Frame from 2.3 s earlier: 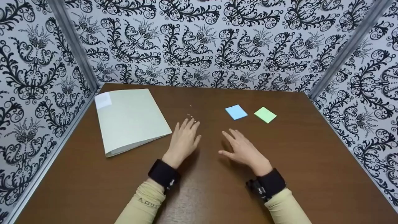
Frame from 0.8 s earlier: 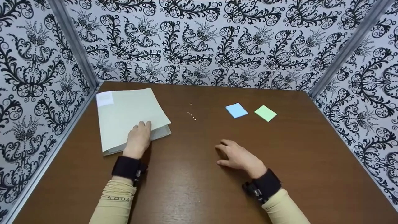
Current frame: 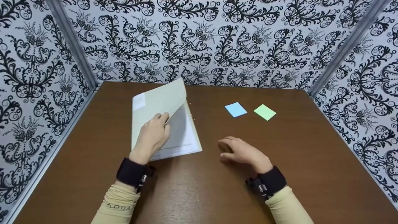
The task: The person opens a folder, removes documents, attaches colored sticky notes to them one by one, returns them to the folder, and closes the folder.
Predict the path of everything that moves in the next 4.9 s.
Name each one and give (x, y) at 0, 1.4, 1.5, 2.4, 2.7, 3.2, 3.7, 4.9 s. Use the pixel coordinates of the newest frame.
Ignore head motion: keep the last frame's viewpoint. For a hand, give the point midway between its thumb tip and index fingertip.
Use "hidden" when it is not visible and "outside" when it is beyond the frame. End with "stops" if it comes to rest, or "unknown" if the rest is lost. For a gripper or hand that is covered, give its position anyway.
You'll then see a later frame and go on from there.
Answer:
cream folder with metal clip: (160, 117) (171, 122) (170, 122) (162, 129) (162, 131) (160, 135) hidden (156, 128)
stack of printed documents: (179, 136) (198, 134) stops
left hand: (168, 124) (143, 105) (132, 103) (158, 132) (165, 138) (164, 140) unknown

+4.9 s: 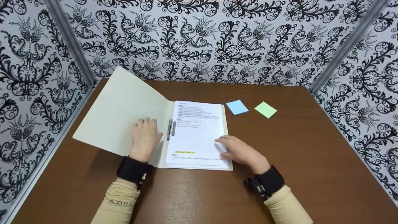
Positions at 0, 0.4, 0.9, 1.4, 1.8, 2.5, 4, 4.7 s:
left hand: (159, 131) (171, 134) (174, 140) (172, 142) (168, 140) (176, 146) (175, 132) (174, 127)

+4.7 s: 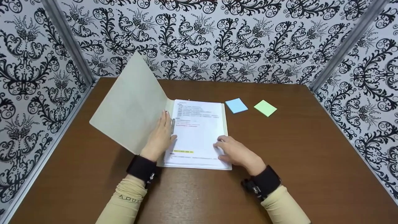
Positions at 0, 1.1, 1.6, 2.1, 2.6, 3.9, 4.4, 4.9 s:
cream folder with metal clip: (159, 120) (150, 124) (150, 123) (152, 122) (155, 121) stops
left hand: (173, 126) (171, 130) (166, 127) (165, 138) (169, 140) (175, 142) (177, 142) (178, 138)

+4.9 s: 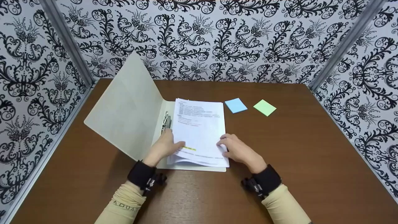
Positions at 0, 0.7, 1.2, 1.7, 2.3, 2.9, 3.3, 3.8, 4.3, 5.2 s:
stack of printed documents: (199, 131) (200, 129) (201, 129) (201, 128) (200, 130) (201, 128) (200, 124) (199, 132) (205, 116) (219, 109)
left hand: (178, 138) (189, 135) (191, 135) (195, 136) (185, 128) (181, 130) (182, 125) (177, 129) (179, 122) (190, 122)
right hand: (223, 151) (222, 152) (222, 152) (223, 152) (222, 152) (223, 150) (223, 140) (221, 141) (230, 127) (243, 116)

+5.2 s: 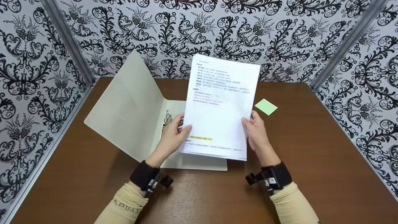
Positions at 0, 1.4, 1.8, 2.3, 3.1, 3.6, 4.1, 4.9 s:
cream folder with metal clip: (155, 121) (155, 120) (147, 117) (138, 113) (123, 110) stops
stack of printed documents: (220, 108) (239, 100) (239, 101) (239, 102) (221, 121) (213, 132) (210, 140) (210, 146)
left hand: (192, 121) (195, 151) (187, 148) (175, 143) (162, 138) (172, 129) (182, 129) (184, 135)
right hand: (245, 115) (264, 110) (263, 110) (263, 111) (246, 124) (236, 131) (232, 138) (235, 141)

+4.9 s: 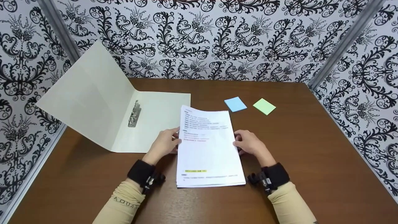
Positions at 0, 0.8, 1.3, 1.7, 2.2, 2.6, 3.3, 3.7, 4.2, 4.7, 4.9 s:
blue sticky note pad: (236, 104) (236, 104) (236, 104) (236, 104) (234, 102) (232, 101) (233, 101) (236, 101) (228, 107) (215, 123) (214, 126)
left hand: (183, 135) (178, 133) (174, 133) (171, 131) (170, 131) (170, 131) (170, 131) (175, 128) (188, 126) (202, 124) (207, 127)
right hand: (234, 141) (231, 143) (236, 128) (243, 114) (241, 105) (239, 106) (240, 101) (243, 100) (235, 102) (219, 114) (217, 118)

